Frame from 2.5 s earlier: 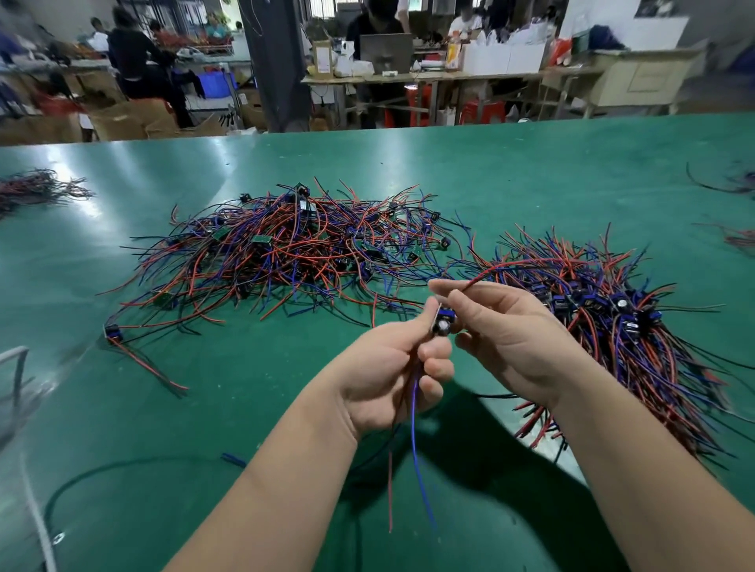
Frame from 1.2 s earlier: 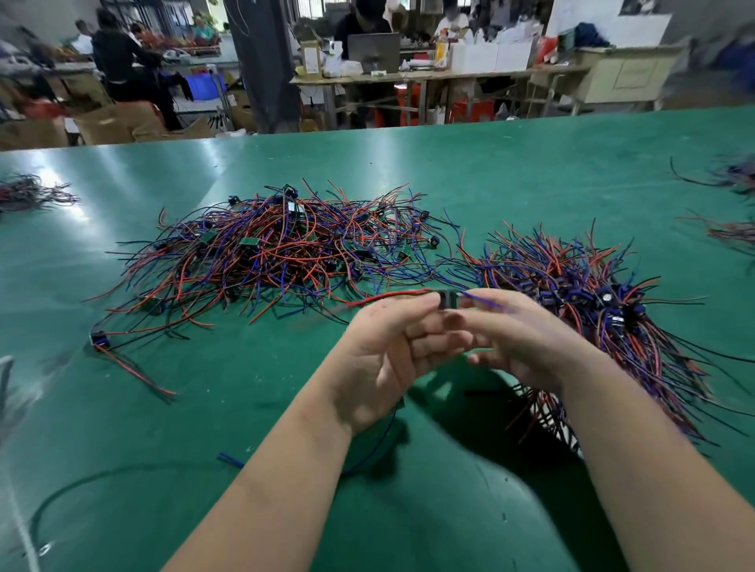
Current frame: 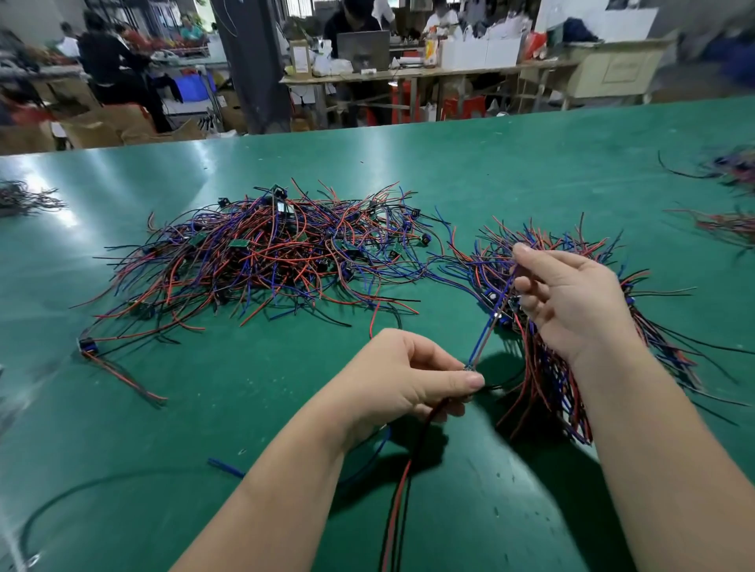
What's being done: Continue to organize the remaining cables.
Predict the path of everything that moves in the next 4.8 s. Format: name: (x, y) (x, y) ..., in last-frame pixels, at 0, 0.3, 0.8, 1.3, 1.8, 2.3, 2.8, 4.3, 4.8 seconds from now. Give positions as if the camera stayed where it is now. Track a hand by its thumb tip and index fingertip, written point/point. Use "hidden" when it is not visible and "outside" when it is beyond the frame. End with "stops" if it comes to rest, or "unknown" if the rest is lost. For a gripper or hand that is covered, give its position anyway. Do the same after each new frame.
small circuit module with red, black and blue wires: (467, 372) (409, 320) (470, 272) (573, 262) hidden hidden hidden hidden hidden
small circuit module with red, black and blue wires: (383, 425) (383, 425) (383, 425) (388, 404) (413, 340) (433, 320) (435, 332) (442, 306) (437, 326)
left hand: (483, 383)/(470, 387) (427, 307)/(422, 315) (397, 299)/(384, 322) (399, 367)/(378, 379) (452, 342)/(429, 321) (449, 325)/(456, 324) (450, 331)/(443, 334) (417, 335)/(456, 284) (396, 300)/(417, 325)
right hand: (513, 244)/(527, 253) (503, 232)/(493, 235) (459, 270)/(455, 249) (558, 241)/(564, 242) (416, 314)/(419, 323) (446, 297)/(441, 265) (474, 262)/(477, 268) (456, 281)/(446, 266) (447, 302)/(426, 275)

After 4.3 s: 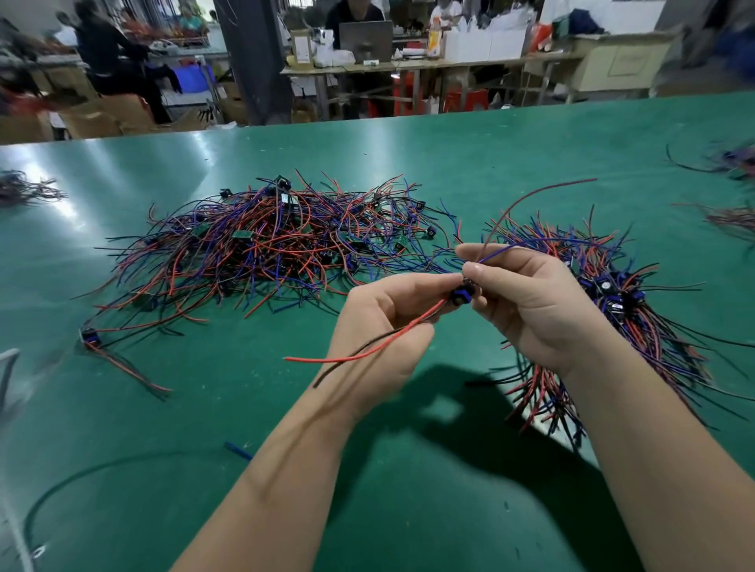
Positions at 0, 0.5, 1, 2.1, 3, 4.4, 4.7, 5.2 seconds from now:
small circuit module with red, black and blue wires: (462, 294) (461, 314) (445, 318) (446, 358) (451, 367) hidden hidden hidden
left hand: (426, 327)/(467, 275) (406, 291)/(425, 317) (461, 321)/(453, 337) (468, 365)/(453, 378) (467, 370)/(455, 385) (351, 307)/(326, 286) (353, 307)/(332, 288) (410, 275)/(412, 274)
right hand: (467, 272)/(456, 257) (457, 293)/(435, 266) (438, 297)/(423, 299) (520, 247)/(510, 254) (521, 234)/(502, 233) (503, 262)/(509, 226) (493, 266)/(495, 233) (468, 264)/(449, 271)

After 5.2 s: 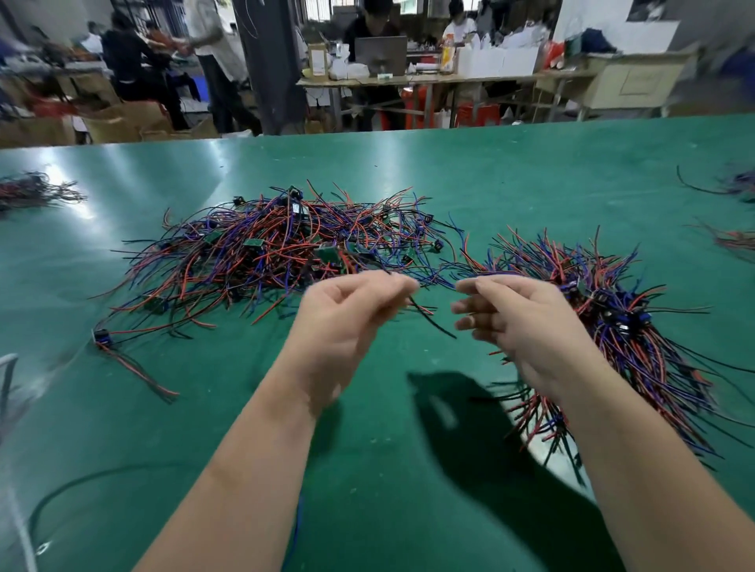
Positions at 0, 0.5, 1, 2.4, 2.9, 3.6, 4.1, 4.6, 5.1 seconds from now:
small circuit module with red, black and blue wires: (330, 256) (416, 311) (418, 306) (453, 353) (465, 397) (424, 291) (450, 295) (457, 322) (442, 329)
left hand: (415, 291)/(417, 290) (463, 387)/(462, 418) (397, 265)/(381, 341) (458, 371)/(453, 358) (467, 415)/(492, 397) (423, 291)/(420, 284) (462, 322)/(446, 295) (472, 338)/(453, 316) (453, 345)/(440, 324)
right hand: (474, 281)/(454, 287) (428, 346)/(417, 325) (425, 325)/(421, 318) (477, 279)/(471, 286) (543, 241)/(537, 255) (429, 320)/(419, 289) (468, 279)/(461, 265) (445, 293)/(451, 286) (444, 308)/(440, 307)

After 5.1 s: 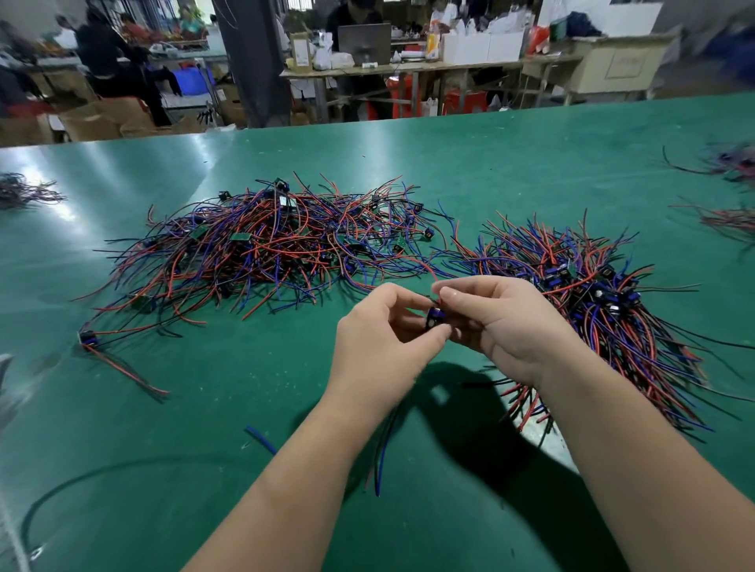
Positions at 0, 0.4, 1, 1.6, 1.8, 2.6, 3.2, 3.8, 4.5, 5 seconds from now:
small circuit module with red, black and blue wires: (435, 316) (440, 314) (437, 331) (459, 362) (444, 373) (447, 295) hidden hidden hidden hidden
left hand: (447, 331)/(433, 311) (450, 330)/(442, 308) (448, 342)/(435, 325) (468, 381)/(471, 365) (449, 392)/(454, 377) (438, 332)/(441, 305) (401, 331)/(394, 316) (373, 327)/(385, 316) (373, 315)/(369, 287) (334, 310)/(337, 306)
right hand: (436, 295)/(433, 294) (445, 282)/(442, 288) (428, 314)/(439, 319) (514, 245)/(509, 242) (511, 236)/(507, 244) (431, 300)/(429, 285) (520, 257)/(528, 225) (480, 269)/(469, 255) (467, 277)/(453, 270) (461, 279)/(449, 273)

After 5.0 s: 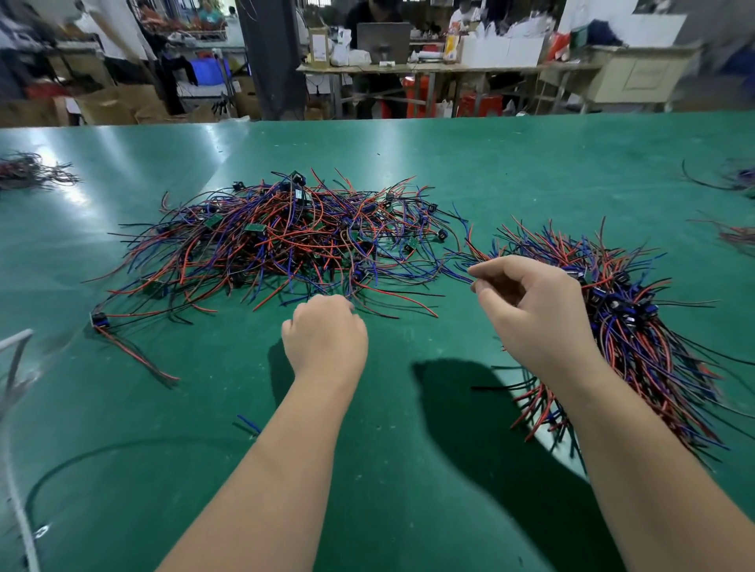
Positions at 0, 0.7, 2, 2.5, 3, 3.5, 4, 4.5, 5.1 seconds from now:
small circuit module with red, black and blue wires: (327, 295) (455, 262) (450, 308) (453, 376) (418, 273) (467, 274) (472, 320) (475, 382) (502, 252)
left hand: (345, 306)/(348, 302) (468, 351)/(486, 320) (451, 306)/(456, 322) (469, 370)/(477, 369) (418, 267)/(436, 259) (464, 314)/(454, 291) (475, 314)/(468, 331) (493, 389)/(469, 393) (413, 299)/(415, 298)
right hand: (478, 282)/(465, 275) (470, 260)/(436, 278) (456, 285)/(455, 293) (553, 224)/(562, 237) (446, 321)/(438, 295) (476, 263)/(471, 266) (450, 294)/(453, 298) (533, 240)/(514, 256) (496, 263)/(496, 237)

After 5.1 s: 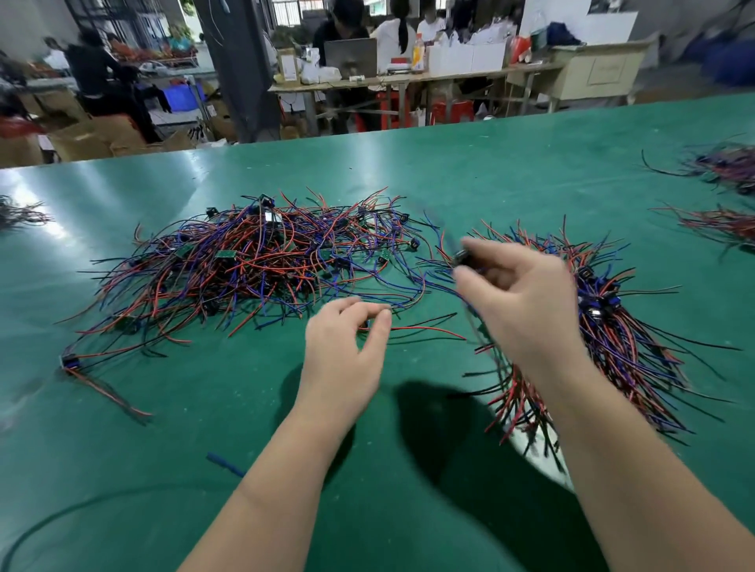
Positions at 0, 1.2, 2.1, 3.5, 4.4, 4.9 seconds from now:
small circuit module with red, black and blue wires: (363, 323) (407, 318) (429, 329) (335, 290) (438, 336) (415, 327)
left hand: (382, 311)/(386, 309) (418, 330)/(404, 287) (441, 345)/(446, 352) (352, 280)/(345, 280) (436, 308)/(433, 330) (420, 312)/(430, 334)
right hand: (457, 270)/(455, 244) (409, 287)/(401, 324) (424, 309)/(418, 320) (393, 320)/(386, 301) (431, 287)/(438, 287) (423, 296)/(429, 294)

